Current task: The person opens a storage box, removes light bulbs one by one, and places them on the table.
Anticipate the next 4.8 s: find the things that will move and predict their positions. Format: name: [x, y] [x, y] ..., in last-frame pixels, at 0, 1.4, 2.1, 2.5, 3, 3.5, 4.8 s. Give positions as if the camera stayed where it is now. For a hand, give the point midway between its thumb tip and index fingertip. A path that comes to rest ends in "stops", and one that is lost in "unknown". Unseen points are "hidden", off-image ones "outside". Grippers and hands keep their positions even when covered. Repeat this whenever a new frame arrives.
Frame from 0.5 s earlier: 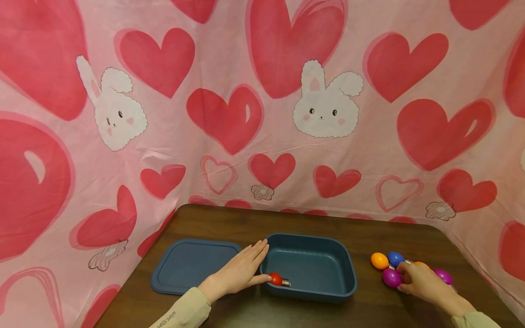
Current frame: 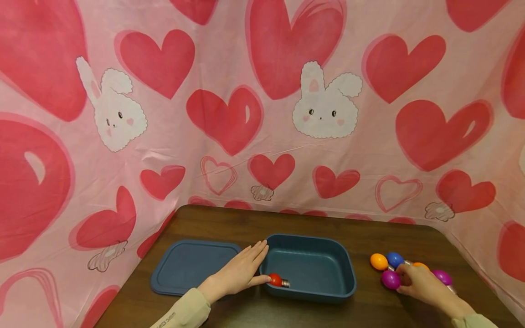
right hand: [401, 286] [403, 290] [404, 293] [400, 281] [366, 267] [331, 267] [279, 278]

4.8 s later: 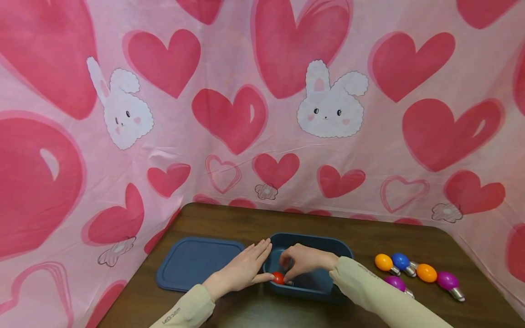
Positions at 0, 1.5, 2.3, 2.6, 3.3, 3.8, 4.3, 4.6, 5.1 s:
red light bulb: [280, 278] [306, 260] [350, 250] [371, 252] [410, 271] [415, 280] [414, 282] stops
right hand: [282, 277] [305, 263] [352, 253] [374, 256] [415, 273] [420, 281] stops

